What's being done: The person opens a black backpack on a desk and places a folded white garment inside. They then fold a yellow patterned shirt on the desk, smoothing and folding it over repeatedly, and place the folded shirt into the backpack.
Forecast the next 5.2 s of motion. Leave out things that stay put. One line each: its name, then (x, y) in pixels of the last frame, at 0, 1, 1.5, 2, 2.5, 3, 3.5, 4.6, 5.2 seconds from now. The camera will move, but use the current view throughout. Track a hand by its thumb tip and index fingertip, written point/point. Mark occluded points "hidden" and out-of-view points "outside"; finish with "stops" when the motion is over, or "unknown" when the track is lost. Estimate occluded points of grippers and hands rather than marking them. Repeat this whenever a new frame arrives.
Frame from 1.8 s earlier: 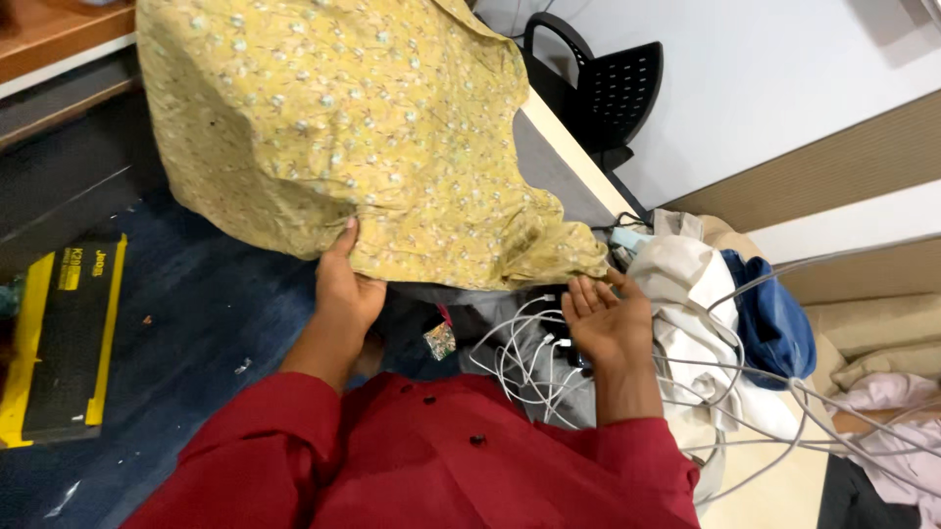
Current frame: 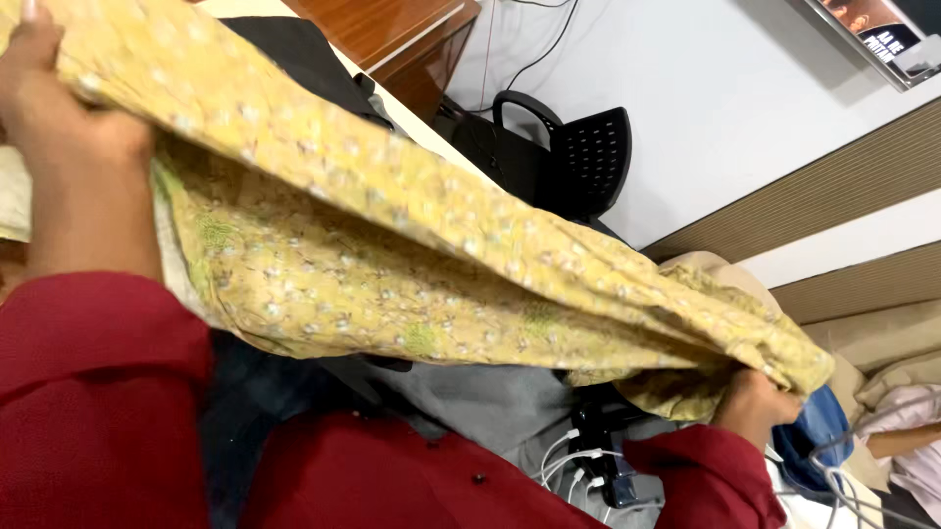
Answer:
yellow floral shirt: (419, 250) (621, 131) (389, 223) (378, 230) (387, 230) (417, 271) (399, 257) (384, 258) (451, 306)
left hand: (37, 9)/outside outside (210, 169)/(218, 164) (199, 230)/(182, 214) (301, 119)/(295, 95) (324, 86)/(274, 67) (276, 33)/(246, 12) (441, 373)/(437, 372) (441, 359)/(437, 350)
right hand: (819, 370)/(795, 332) (810, 289)/(806, 252) (698, 420)/(682, 389) (666, 409)/(654, 402) (608, 379)/(609, 392) (597, 413)/(597, 433) (602, 419)/(597, 436) (632, 363)/(622, 339) (698, 396)/(720, 381)

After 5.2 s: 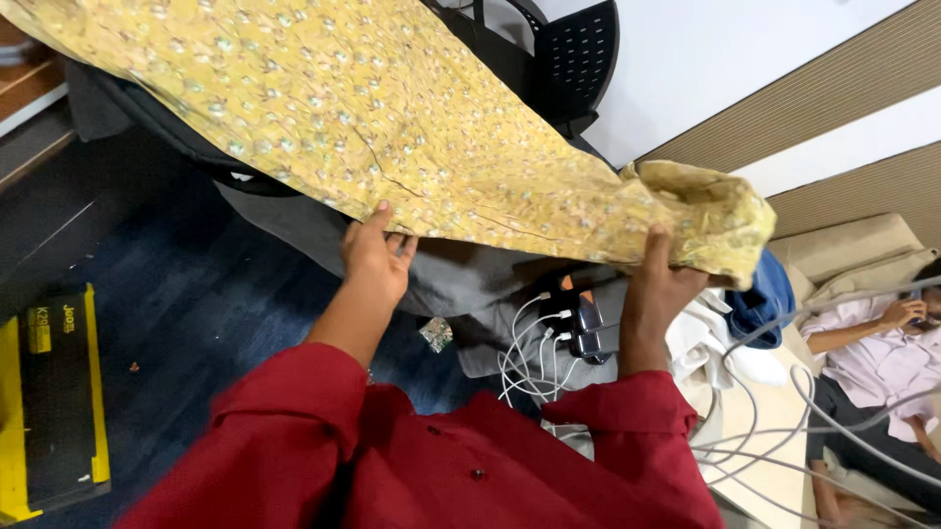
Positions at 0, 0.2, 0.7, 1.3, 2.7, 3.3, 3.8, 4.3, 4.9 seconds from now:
yellow floral shirt: (397, 132) (433, 142) (452, 156) (459, 139) outside outside outside (395, 9) outside
left hand: (388, 203)/(386, 201) (380, 209)/(381, 208) (371, 209)/(372, 211) (395, 165)/(399, 176) outside outside outside outside outside
right hand: (663, 232)/(687, 223) (704, 279)/(710, 269) (756, 389)/(763, 393) (650, 232)/(656, 237) (336, 75)/(324, 24) (338, 111)/(334, 78) (372, 69)/(380, 93) (462, 42)/(458, 85) outside

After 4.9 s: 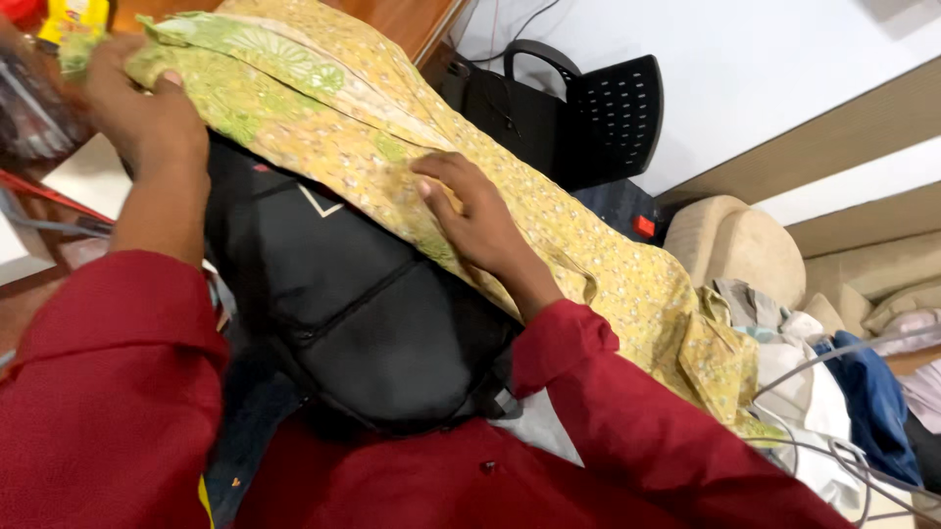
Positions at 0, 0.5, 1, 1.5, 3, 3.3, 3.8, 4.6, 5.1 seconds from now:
yellow floral shirt: (507, 198) (421, 196) (391, 170) (439, 163) (441, 227) (461, 216) (503, 278) (553, 296) (572, 313)
left hand: (177, 83)/(141, 48) (172, 130)/(135, 76) (168, 129)/(110, 78) (200, 125)/(112, 71) unknown
right hand: (428, 189)/(420, 173) (375, 125)/(380, 71) (289, 107)/(275, 63) (305, 132)/(306, 88) (574, 371)/(592, 334) (568, 370)/(587, 331) (632, 370)/(639, 348) (661, 388)/(657, 365) (700, 369)/(710, 338)

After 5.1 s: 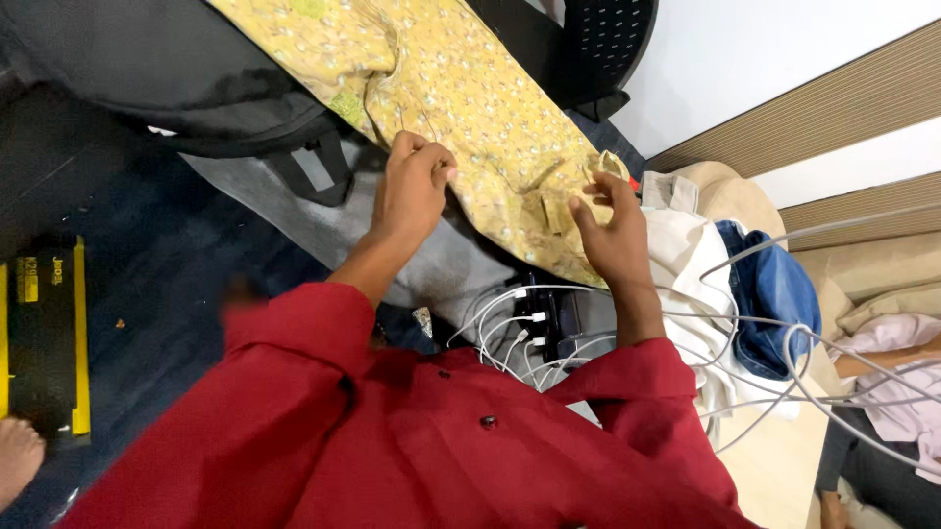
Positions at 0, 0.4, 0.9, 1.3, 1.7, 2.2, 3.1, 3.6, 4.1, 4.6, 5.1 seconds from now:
yellow floral shirt: (434, 96) (413, 71) (392, 80) (395, 81) (410, 102) (414, 104) (418, 112) (414, 103) (423, 113) (403, 96) (398, 107)
left hand: (451, 169)/(449, 167) (419, 164)/(403, 155) (340, 117)/(348, 152) (384, 162)/(376, 164) (401, 171)/(401, 178) (369, 187)/(369, 184) (371, 187)/(374, 185) (383, 191)/(386, 191) (361, 150)/(366, 156) (353, 161)/(360, 168) (342, 168)/(351, 185)
right hand: (568, 203)/(589, 179) (528, 171)/(532, 175) (547, 170)/(557, 190) (568, 173)/(577, 174) (560, 197)/(602, 169) (673, 141)/(665, 144) (562, 209)/(556, 196) (618, 246)/(627, 227) (618, 241)/(630, 261) (490, 214)/(507, 178) (587, 192)/(609, 180)

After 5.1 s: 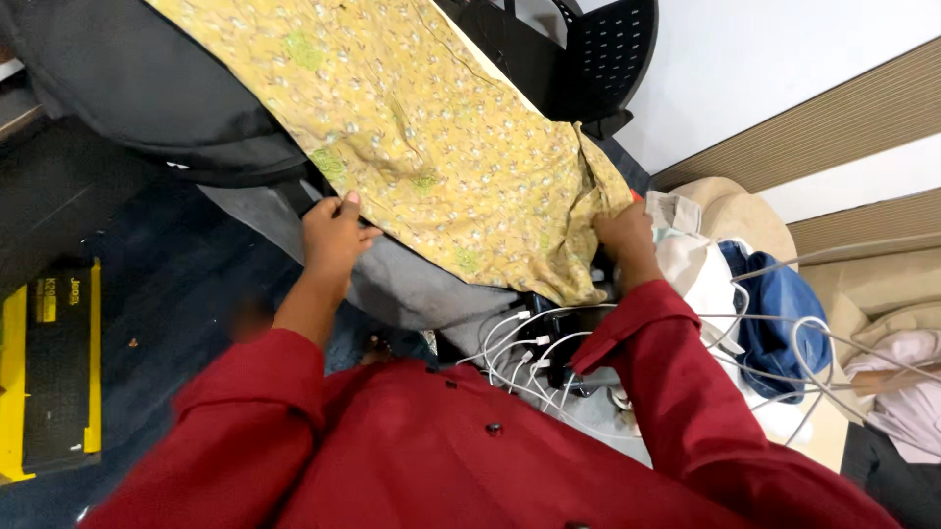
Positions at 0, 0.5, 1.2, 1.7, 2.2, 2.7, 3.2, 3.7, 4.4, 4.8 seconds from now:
yellow floral shirt: (412, 132) (416, 130) (437, 140) (447, 138) (458, 156) (444, 135) (415, 123) (408, 97) (398, 73) (389, 69)
left hand: (356, 193)/(365, 209) (456, 256)/(443, 267) (432, 54)/(388, 17) (387, 34)/(362, 5) unknown
right hand: (595, 216)/(617, 203) (607, 185)/(617, 174) (555, 269)/(574, 238) (547, 287)/(542, 278) (549, 234)/(577, 196) (529, 292)/(539, 275) (551, 304)/(543, 284) (564, 305)/(565, 283) (537, 302)/(557, 281) (532, 255)/(482, 261)

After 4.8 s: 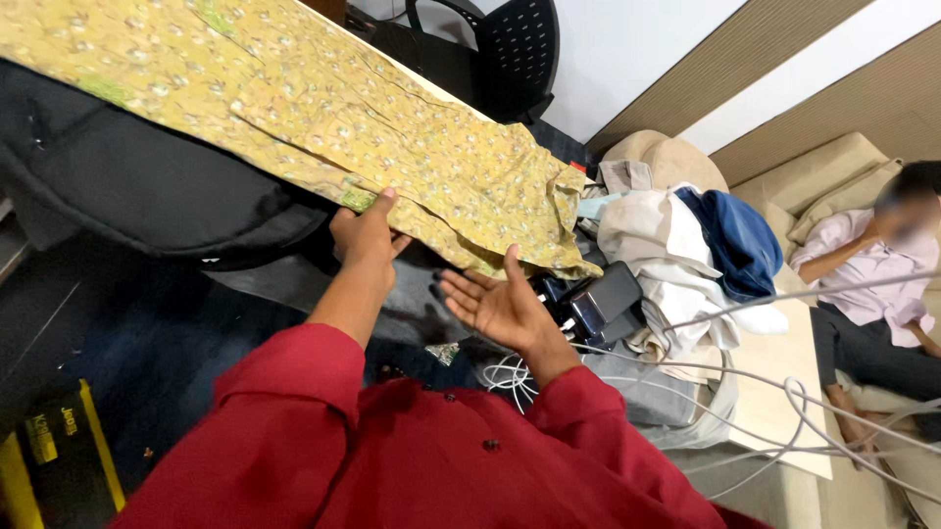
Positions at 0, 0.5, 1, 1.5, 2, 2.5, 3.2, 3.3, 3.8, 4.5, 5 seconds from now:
yellow floral shirt: (331, 125) (323, 119) (351, 142) (335, 138) (295, 160) (304, 156) (307, 162) (300, 154) (365, 188) (402, 214) (340, 175)
left hand: (393, 194)/(380, 198) (376, 202)/(368, 200) (371, 233)/(375, 249) (423, 256)/(423, 268) (423, 238)/(423, 253) (492, 209)/(481, 205) (519, 246)/(525, 244) (511, 237)/(517, 239) (433, 278)/(438, 283) (447, 346)/(446, 340) (470, 268)/(440, 228)
right hand: (517, 251)/(473, 271) (556, 232)/(544, 233) (563, 267)/(559, 267) (552, 227)/(540, 224) (565, 206)/(589, 191) (547, 193)/(540, 183) (514, 181)/(518, 179) (519, 169)/(513, 161) (511, 309)/(480, 313) (509, 309)/(514, 289) (550, 261)/(550, 231)

